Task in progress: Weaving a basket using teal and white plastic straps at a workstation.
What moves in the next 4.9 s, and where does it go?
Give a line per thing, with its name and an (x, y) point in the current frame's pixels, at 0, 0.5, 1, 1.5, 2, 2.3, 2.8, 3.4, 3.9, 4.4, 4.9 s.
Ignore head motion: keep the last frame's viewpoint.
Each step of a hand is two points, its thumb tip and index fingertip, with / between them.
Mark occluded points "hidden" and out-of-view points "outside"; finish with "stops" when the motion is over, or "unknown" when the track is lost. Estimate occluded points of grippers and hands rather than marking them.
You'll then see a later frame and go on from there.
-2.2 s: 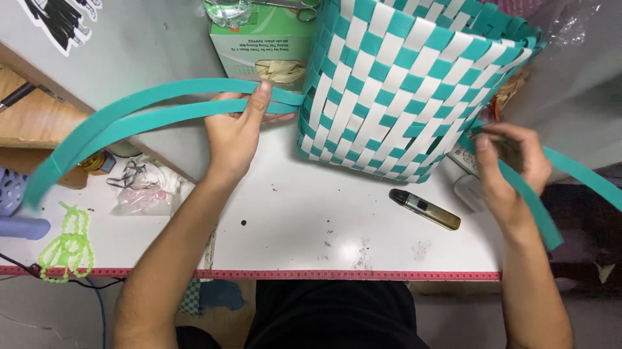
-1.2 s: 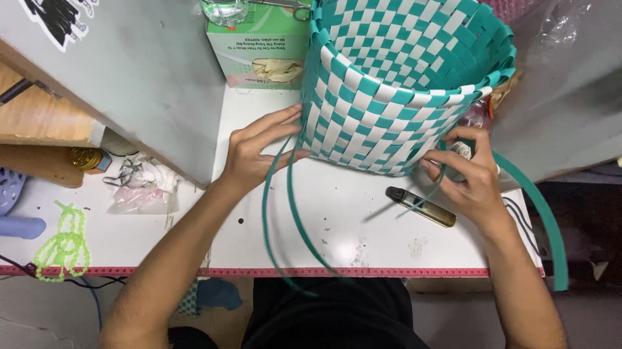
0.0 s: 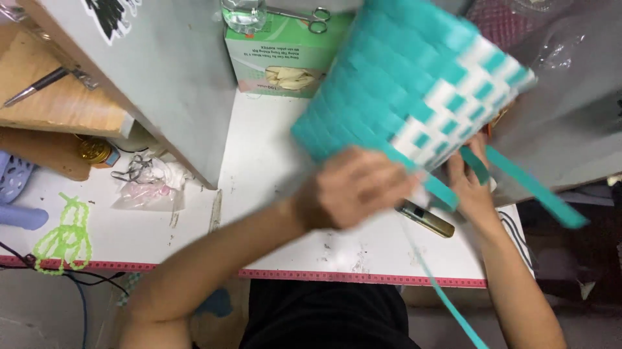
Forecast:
teal and white woven plastic basket: (408, 89) (409, 108) (403, 99) (395, 94) (376, 92) (367, 95) (358, 96) (350, 91) stops
left hand: (404, 186)/(417, 184) (443, 226)/(448, 219) (431, 203)/(434, 198) (421, 191)/(425, 184) (385, 153)/(393, 150) (354, 138)/(351, 145) (337, 162)/(333, 150) (321, 138)/(315, 131) (310, 138)/(305, 135) stops
right hand: (456, 147)/(450, 146) (448, 159)/(442, 153) (443, 154)/(439, 142) (439, 145)/(440, 126) (458, 148)/(451, 131) (472, 158)/(491, 125) (459, 164)/(479, 130) (442, 140)/(462, 106) (418, 130)/(434, 104) (415, 132)/(432, 104) (411, 136)/(426, 111)

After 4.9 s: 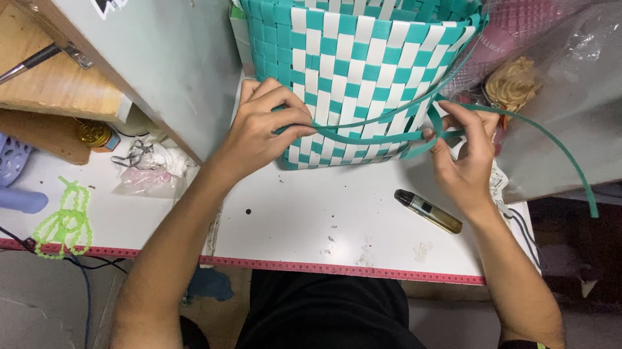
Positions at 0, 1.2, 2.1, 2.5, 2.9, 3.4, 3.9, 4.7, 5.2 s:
teal and white woven plastic basket: (360, 78) (370, 75) (392, 82) (403, 82) (413, 82) (414, 83) (428, 83) (438, 80) (437, 77)
left hand: (316, 125)/(314, 126) (306, 137)/(306, 135) (312, 138)/(316, 136) (314, 142)/(323, 141) (307, 116)/(312, 101) (310, 122)/(318, 107) (339, 161)/(357, 156) (319, 142)/(333, 142) (326, 146)/(337, 136)
right hand: (424, 130)/(442, 103) (401, 158)/(411, 139) (452, 142)/(463, 126) (429, 170)/(436, 155) (398, 165)/(410, 159) (397, 175)/(405, 174) (369, 192)/(367, 172) (385, 187)/(390, 178) (409, 162)/(411, 168)

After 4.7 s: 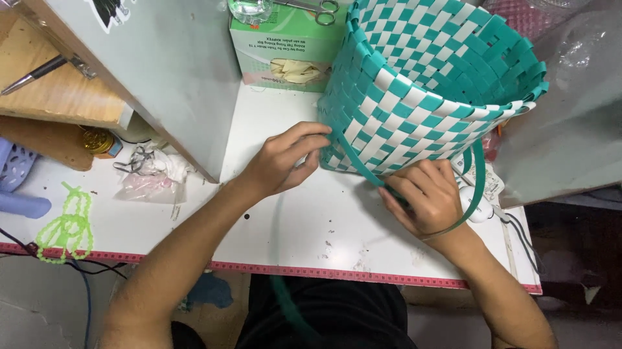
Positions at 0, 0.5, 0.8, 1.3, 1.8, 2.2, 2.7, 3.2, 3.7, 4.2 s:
teal and white woven plastic basket: (430, 87) (428, 84) (428, 84) (426, 83) (429, 82) (430, 84) (428, 84) (425, 86) (414, 84) (409, 88)
left hand: (316, 148)/(329, 148) (323, 151)/(333, 141) (332, 146)/(340, 135) (332, 139)/(345, 132) (333, 137)/(355, 124) (336, 137)/(347, 135) (335, 144)/(351, 139) (330, 141)/(348, 136) (329, 139)/(345, 135) (322, 139)/(329, 137)
right hand: (380, 191)/(384, 183) (403, 166)/(405, 172) (405, 160)/(405, 166) (411, 152)/(413, 159) (409, 154)/(417, 161) (406, 160)/(415, 165) (407, 159)/(414, 161) (443, 172)/(452, 162) (467, 190)/(458, 170) (448, 173)/(449, 165)

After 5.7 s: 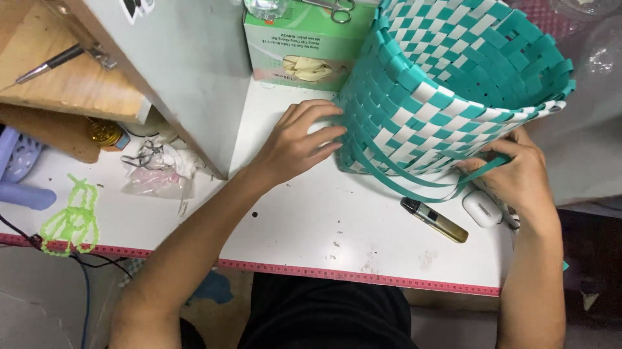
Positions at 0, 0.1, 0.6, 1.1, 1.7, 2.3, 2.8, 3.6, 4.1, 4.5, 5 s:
teal and white woven plastic basket: (452, 85) (451, 86) (448, 87) (450, 88) (450, 90) (455, 97) (460, 99) (459, 104) (459, 107) (458, 107) (448, 104)
left hand: (341, 139)/(342, 131) (341, 140)/(342, 133) (351, 147)/(359, 161) (361, 166)/(359, 159) (365, 171)/(367, 162) (402, 145)/(404, 104) (466, 145)/(407, 110) (465, 144)/(413, 108) (465, 146)/(412, 109) (464, 144)/(413, 109) (415, 87)/(377, 78)
right hand: (462, 162)/(472, 146) (462, 164)/(471, 147) (457, 164)/(469, 146) (471, 176)/(504, 143) (386, 203)/(398, 203) (398, 207)/(399, 200) (403, 220)/(407, 217) (429, 239)/(431, 236) (441, 249)/(440, 244) (442, 250)/(441, 249) (402, 240)/(403, 240)

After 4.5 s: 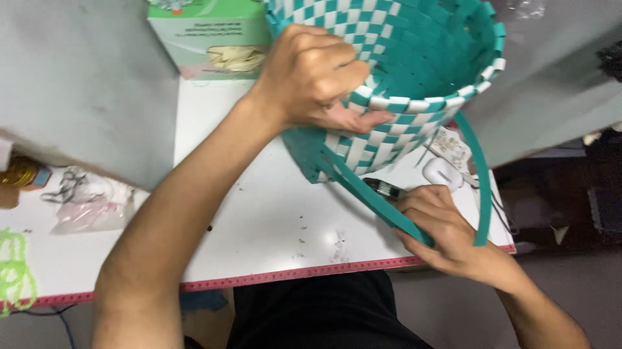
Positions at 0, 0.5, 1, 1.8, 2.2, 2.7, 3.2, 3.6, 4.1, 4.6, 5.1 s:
teal and white woven plastic basket: (387, 78) (376, 76) (363, 81) (361, 67) (371, 69) (379, 66) (381, 68) (379, 68) (385, 62) (373, 63) (364, 63)
left hand: (398, 118)/(340, 88) (332, 64)/(295, 59) outside/(254, 33) outside/(252, 30) (299, 4)/(277, 36) (285, 147)/(291, 133) (306, 153)/(298, 132) (308, 143)/(294, 128) (281, 142)/(289, 135) (293, 126)/(292, 121) (280, 109)/(279, 98)
right hand: (398, 231)/(398, 228) (357, 228)/(358, 227) (352, 248)/(343, 234) (387, 174)/(390, 160) (394, 152)/(409, 147) (424, 145)/(426, 133) (420, 160)/(418, 149) (409, 161)/(412, 150) (407, 151)/(403, 144) (419, 152)/(416, 153) (439, 137)/(436, 134)

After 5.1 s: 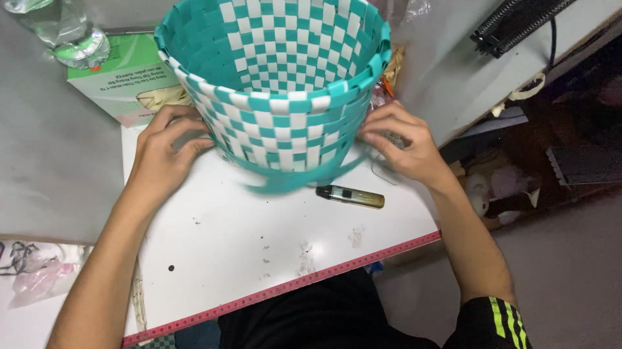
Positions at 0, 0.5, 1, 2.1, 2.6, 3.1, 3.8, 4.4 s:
teal and white woven plastic basket: (277, 82) (269, 101) (256, 106) (238, 107) (202, 107) (222, 109) (243, 110) (270, 101)
left hand: (212, 139)/(209, 129) (196, 135)/(201, 113) (182, 130)/(190, 120) (175, 196)/(181, 188) (170, 216)/(176, 206) (166, 223)/(172, 213) (171, 132)/(175, 126) (182, 147)/(179, 128)
right hand: (363, 136)/(359, 134) (351, 165)/(347, 163) (350, 164)/(342, 160) (334, 170)/(327, 167) (316, 187)/(295, 185) (307, 184)/(296, 179) (303, 186)/(304, 179) (335, 147)/(333, 137)

